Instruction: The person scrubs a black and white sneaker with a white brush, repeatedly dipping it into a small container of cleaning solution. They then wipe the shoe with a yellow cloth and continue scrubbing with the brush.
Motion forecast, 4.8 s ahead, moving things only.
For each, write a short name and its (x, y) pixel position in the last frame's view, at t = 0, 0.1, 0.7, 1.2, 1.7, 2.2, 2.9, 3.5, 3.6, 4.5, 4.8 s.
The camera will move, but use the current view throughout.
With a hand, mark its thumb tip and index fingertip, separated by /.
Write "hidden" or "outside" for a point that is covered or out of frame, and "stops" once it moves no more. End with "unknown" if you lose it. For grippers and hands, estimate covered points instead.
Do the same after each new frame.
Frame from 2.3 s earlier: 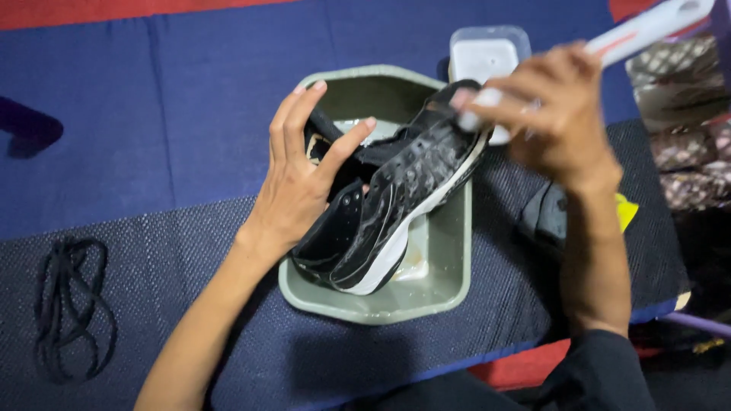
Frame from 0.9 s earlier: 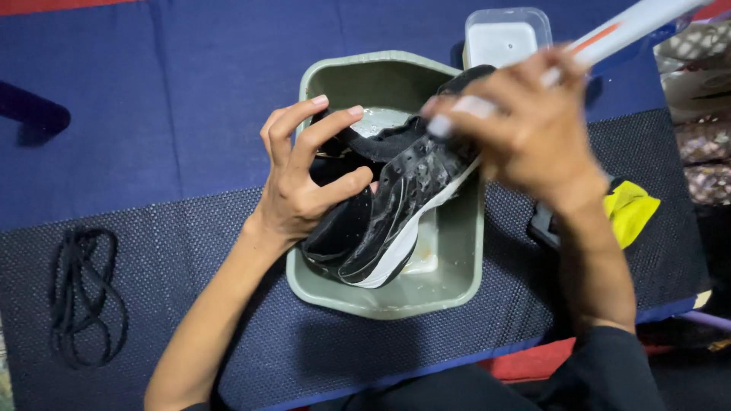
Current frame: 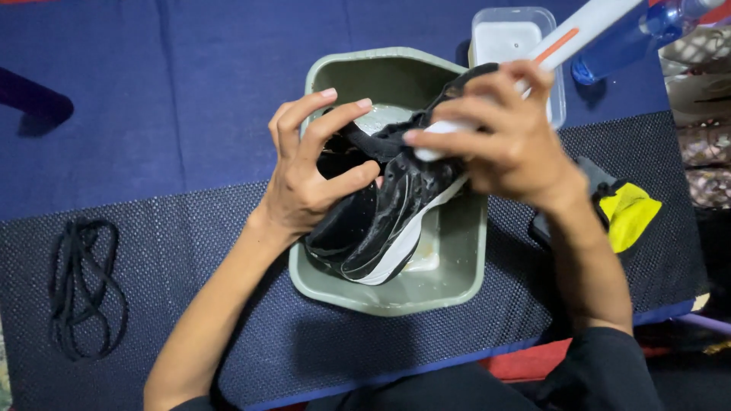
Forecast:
black and white sneaker: (403, 183) (405, 184) (401, 190) (389, 188) (397, 185) (397, 183) (378, 197) (358, 191) (350, 201) (382, 155) (384, 153)
white brush with orange stripe: (531, 74) (554, 50) (492, 94) (495, 99) (512, 74) (543, 63) (484, 95) (462, 114) (458, 118) (467, 136) (457, 158)
left hand: (386, 173)/(378, 169) (387, 174)/(378, 169) (378, 168)/(367, 139) (362, 160)/(364, 162) (368, 164)/(361, 143) (357, 153)/(367, 158) (343, 150)/(345, 165) (346, 150)/(346, 161) (350, 151)/(347, 161) (340, 141)/(348, 153) (342, 141)/(348, 153)
right hand: (468, 116)/(415, 125) (469, 107)/(426, 118) (432, 150)/(391, 153) (429, 161)/(396, 159) (428, 136)/(391, 142) (452, 124)/(408, 125) (404, 171)/(378, 181) (375, 208)/(355, 200) (386, 190)/(352, 189) (319, 219)/(312, 210) (327, 222)/(307, 216)

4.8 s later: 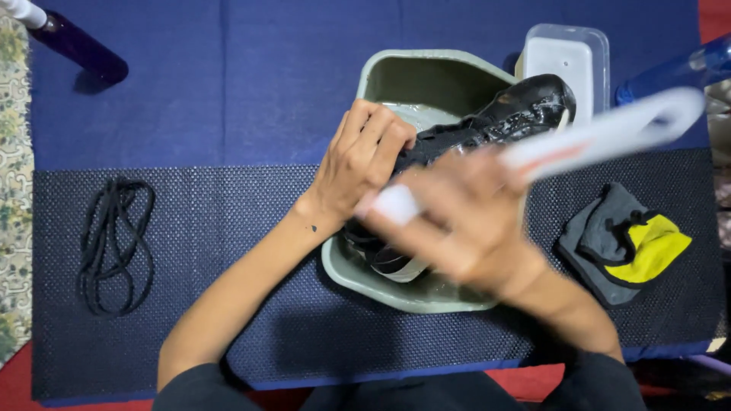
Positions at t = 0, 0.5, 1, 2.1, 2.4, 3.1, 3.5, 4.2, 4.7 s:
black and white sneaker: (440, 148) (432, 183) (421, 194) (450, 181) (448, 181) (455, 180) (458, 179) (461, 178) (467, 176)
white brush with orange stripe: (531, 158) (589, 81) (550, 111) (660, 39) (653, 39) (699, 68) (692, 86) (672, 145) (701, 99)
left hand: (400, 131)/(404, 144) (397, 127)/(402, 143) (398, 126)/(403, 143) (395, 124)/(404, 144) (398, 125)/(404, 143) (394, 125)/(403, 144) (397, 127)/(403, 146) (400, 126)/(403, 146) (417, 137)/(403, 148)
right hand: (386, 206)/(369, 198) (481, 125)/(446, 123) (472, 150)/(451, 152) (567, 85)/(529, 82) (561, 86)/(541, 76) (590, 99)/(579, 108) (600, 122)/(591, 126) (574, 177)/(559, 183) (593, 136)/(574, 132)

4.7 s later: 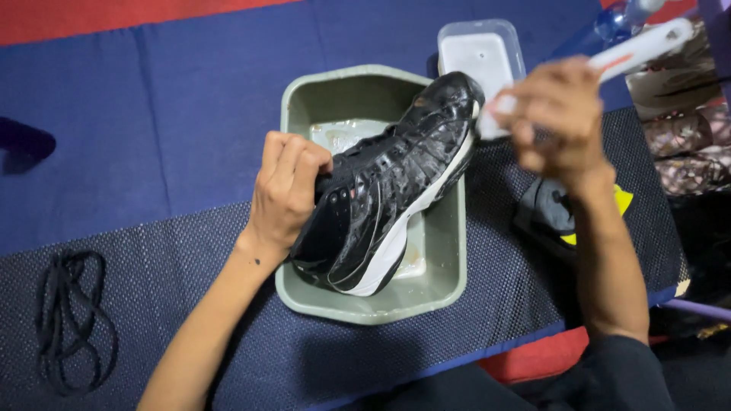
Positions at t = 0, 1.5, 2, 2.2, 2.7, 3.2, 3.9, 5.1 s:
white brush with orange stripe: (583, 74) (577, 57) (575, 54) (580, 53) (571, 108) (552, 143) (544, 163) (554, 128)
left hand: (331, 163)/(323, 175) (317, 155)/(323, 173) (321, 155)/(325, 171) (323, 157)/(325, 171) (351, 177)/(327, 169) (335, 166)/(326, 170) (339, 164)/(327, 167) (348, 178)/(325, 170)
right hand: (502, 125)/(487, 124) (495, 102)/(479, 103) (501, 88)/(491, 88) (514, 102)/(499, 95) (494, 151)/(483, 156) (477, 198)/(457, 191) (463, 196)/(438, 208) (495, 162)/(480, 151)

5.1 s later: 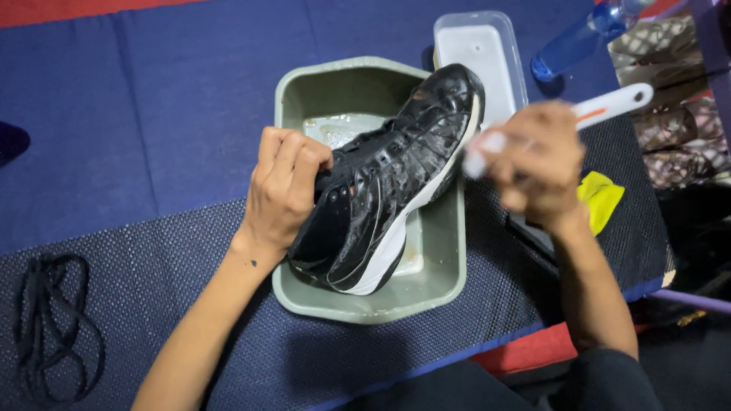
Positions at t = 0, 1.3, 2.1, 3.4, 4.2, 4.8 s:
white brush with orange stripe: (560, 122) (527, 113) (517, 99) (598, 40) (607, 34) (537, 85)
left hand: (348, 172)/(323, 163) (313, 146)/(323, 162) (312, 148)/(326, 165) (314, 146)/(322, 163) (315, 146)/(323, 164) (332, 150)/(322, 163)
right hand: (499, 157)/(482, 145) (518, 124)/(521, 90) (504, 104)/(512, 108) (579, 64)/(594, 29) (588, 69)/(612, 23) (539, 101)/(549, 78)

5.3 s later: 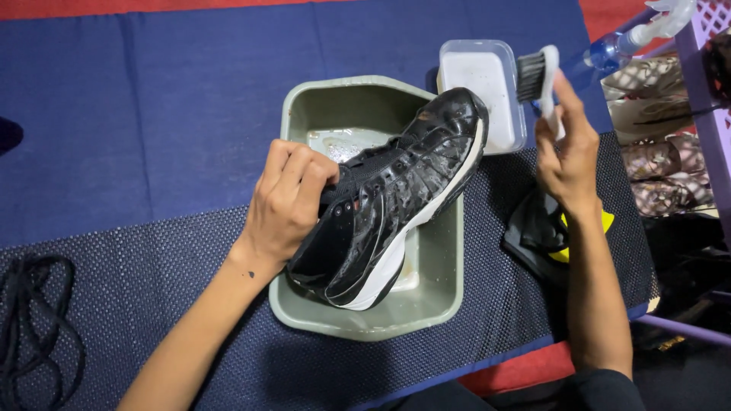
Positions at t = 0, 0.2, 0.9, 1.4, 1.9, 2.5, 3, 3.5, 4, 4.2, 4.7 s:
white brush with orange stripe: (551, 110) (551, 111) (517, 132) (549, 101) (557, 53) (563, 40) (565, 47) (573, 51) (562, 54) (565, 56) (577, 71)
left hand: (314, 162)/(328, 181) (323, 162)/(330, 178) (315, 162)/(329, 179) (318, 163)/(330, 181) (326, 164)/(330, 180) (338, 171)/(328, 182) (326, 164)/(330, 181) (316, 162)/(329, 180) (318, 162)/(330, 180) (344, 171)/(330, 183) (353, 178)/(331, 182)
right hand: (548, 124)/(558, 82) (538, 127)/(560, 81) (536, 117)/(508, 90) (519, 107)/(523, 78) (482, 79)/(469, 84) (499, 78)/(481, 94) (498, 81)/(483, 97) (499, 80)/(468, 93) (499, 80)/(459, 85) (493, 89)/(478, 105) (486, 113)/(509, 131)

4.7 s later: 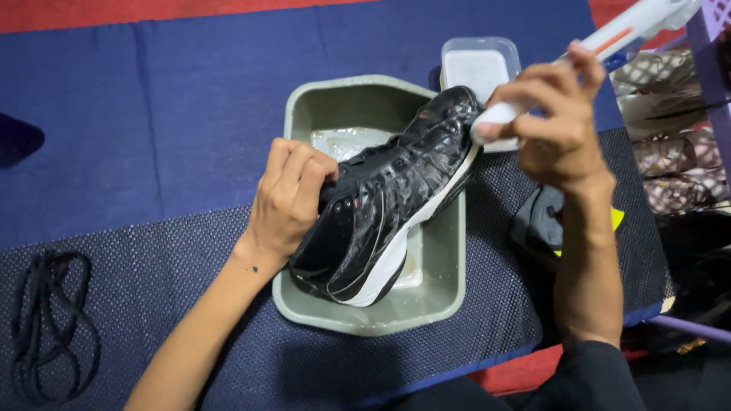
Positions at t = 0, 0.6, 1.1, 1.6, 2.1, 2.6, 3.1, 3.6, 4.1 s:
white brush with orange stripe: (574, 65) (572, 66) (561, 68) (557, 59) (541, 52) (548, 30) (550, 24) (552, 34) (537, 60)
left hand: (350, 175)/(329, 179) (332, 164)/(329, 179) (340, 166)/(329, 178) (326, 162)/(330, 177) (319, 159)/(328, 177) (321, 160)/(328, 178) (322, 162)/(328, 178) (320, 159)/(328, 177) (331, 165)/(330, 179)
right hand: (484, 110)/(508, 127) (492, 101)/(505, 111) (498, 93)/(464, 115) (492, 82)/(451, 94) (481, 82)/(438, 86) (487, 66)/(443, 74) (493, 60)/(440, 67) (497, 69)/(445, 80) (471, 86)/(431, 103)

